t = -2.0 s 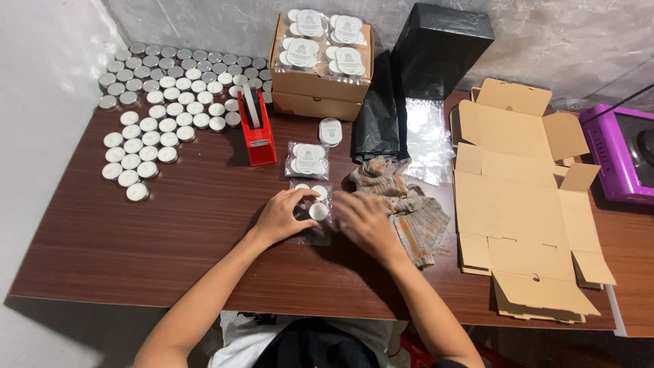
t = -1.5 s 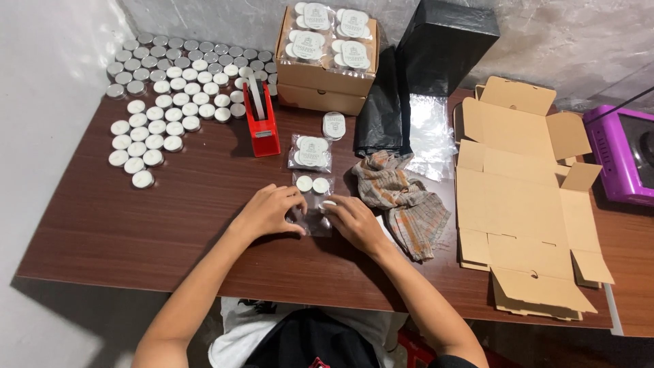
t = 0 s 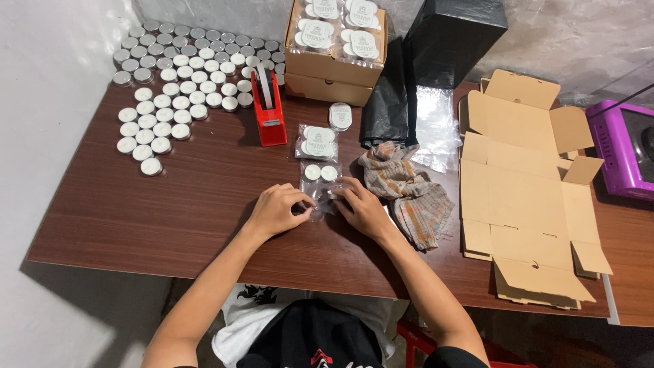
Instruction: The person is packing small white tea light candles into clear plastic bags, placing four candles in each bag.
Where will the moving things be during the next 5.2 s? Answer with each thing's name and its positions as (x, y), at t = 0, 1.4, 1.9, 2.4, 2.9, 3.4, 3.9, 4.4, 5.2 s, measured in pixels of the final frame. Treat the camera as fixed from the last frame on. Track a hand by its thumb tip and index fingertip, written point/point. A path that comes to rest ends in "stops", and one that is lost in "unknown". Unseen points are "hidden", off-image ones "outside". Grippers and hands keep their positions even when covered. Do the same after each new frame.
white tea light candle: (151, 167) (151, 167) (151, 167) (151, 167) (151, 167) (152, 162) (179, 159) (343, 162) (350, 169)
gray and orange checked cloth: (408, 192) (408, 192) (408, 192) (408, 192) (408, 192) (408, 192) (408, 192) (400, 190) (390, 198)
left hand: (312, 210)/(310, 205) (321, 207)/(321, 205) (319, 207)/(320, 205) (315, 210)/(314, 203) (313, 210)/(312, 202) (168, 167)/(129, 158) (189, 164)/(167, 152) (343, 176)/(345, 156) (351, 176)/(348, 159)
right hand: (336, 201)/(334, 193) (322, 212)/(329, 206) (315, 221)/(331, 190) (319, 225)/(330, 224) (324, 211)/(322, 194) (321, 211)/(319, 192) (340, 198)/(339, 185) (374, 183)/(383, 160) (346, 185)/(354, 165)

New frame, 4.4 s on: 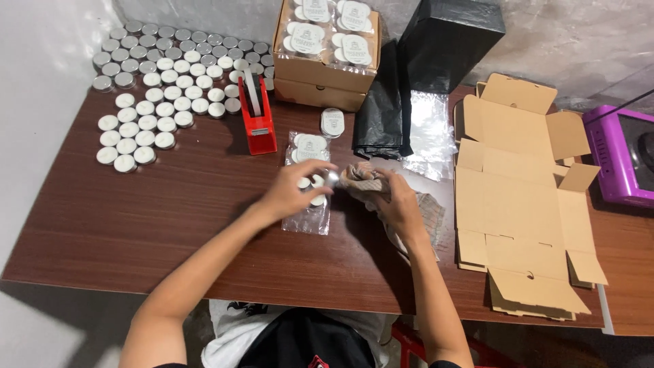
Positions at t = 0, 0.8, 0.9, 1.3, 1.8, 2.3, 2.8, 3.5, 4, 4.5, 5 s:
gray and orange checked cloth: (393, 201) (383, 211) stops
right hand: (367, 194)/(376, 172) (338, 198)/(346, 177) (339, 197)/(349, 173) (346, 195)/(341, 187) (350, 191)/(345, 183) (349, 188)/(343, 181) (350, 188)/(341, 177) (340, 197)/(341, 197) (340, 196)/(340, 195) (338, 195)/(339, 194) (343, 189)/(345, 179)

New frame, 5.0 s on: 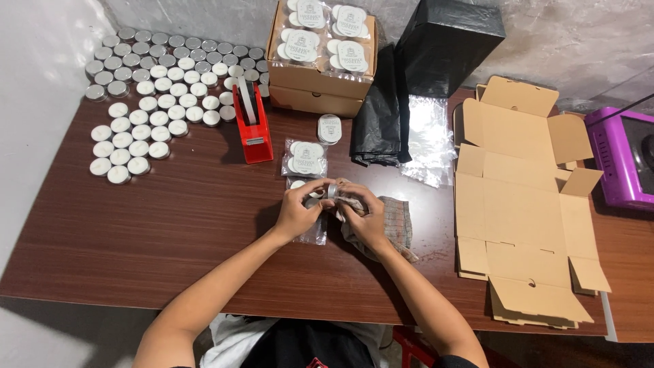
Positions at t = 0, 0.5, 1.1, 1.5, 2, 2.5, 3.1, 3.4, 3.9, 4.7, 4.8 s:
right hand: (339, 198)/(341, 189) (342, 200)/(341, 189) (345, 197)/(340, 191) (344, 195)/(341, 187) (340, 200)/(336, 192) (342, 195)/(339, 187) (338, 203)/(339, 197) (336, 205)/(341, 190) (336, 205)/(346, 199) (337, 205)/(352, 200) (338, 205)/(353, 197)

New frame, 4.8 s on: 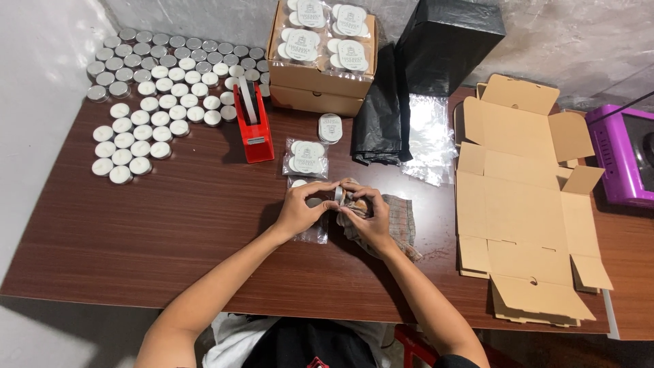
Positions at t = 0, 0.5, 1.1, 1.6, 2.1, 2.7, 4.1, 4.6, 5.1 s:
right hand: (339, 204)/(354, 196) (339, 206)/(352, 183) (339, 208)/(348, 191) (339, 206)/(346, 197) (346, 198)/(354, 187) (335, 208)/(341, 184) (336, 206)/(340, 189) (336, 205)/(343, 189) (347, 197)/(347, 192)

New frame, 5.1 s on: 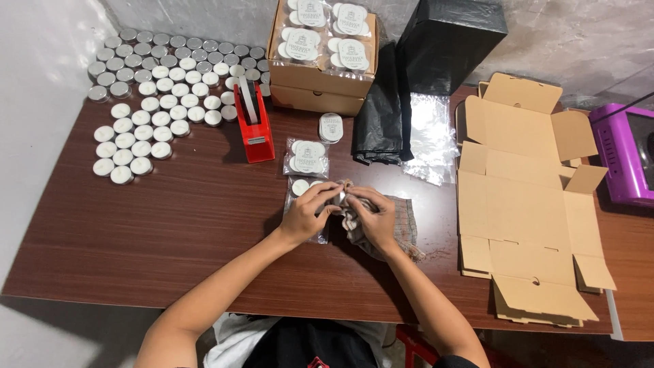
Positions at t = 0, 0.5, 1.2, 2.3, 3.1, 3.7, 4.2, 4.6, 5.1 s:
right hand: (347, 197)/(348, 193) (350, 193)/(350, 182) (349, 197)/(342, 194) (352, 193)/(345, 191) (339, 203)/(343, 190) (336, 207)/(350, 177) (339, 204)/(347, 185) (339, 204)/(354, 179) (339, 205)/(343, 196)

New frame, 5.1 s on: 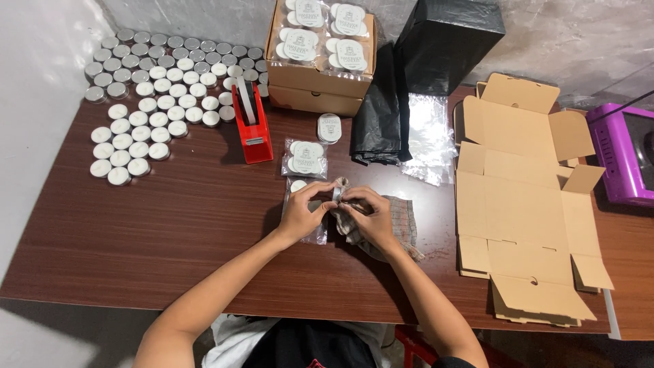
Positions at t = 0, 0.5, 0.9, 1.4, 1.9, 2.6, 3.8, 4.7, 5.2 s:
white tea light candle: (336, 194) (335, 197) (336, 199) (335, 197) (336, 197) (332, 197) (330, 187) (312, 227) (312, 235)
left hand: (339, 203)/(335, 186) (338, 203)/(338, 190) (338, 203)/(336, 186) (332, 203)/(338, 185) (331, 201)/(339, 187) (330, 200)/(336, 189) (329, 194)/(332, 175) (293, 240)/(291, 221) (288, 231)/(288, 229)
right hand: (338, 205)/(342, 196) (338, 203)/(337, 199) (340, 203)/(339, 192) (338, 203)/(339, 196) (335, 205)/(337, 187) (335, 213)/(341, 186) (346, 200)/(343, 200) (318, 235)/(315, 229) (309, 244)/(310, 239)

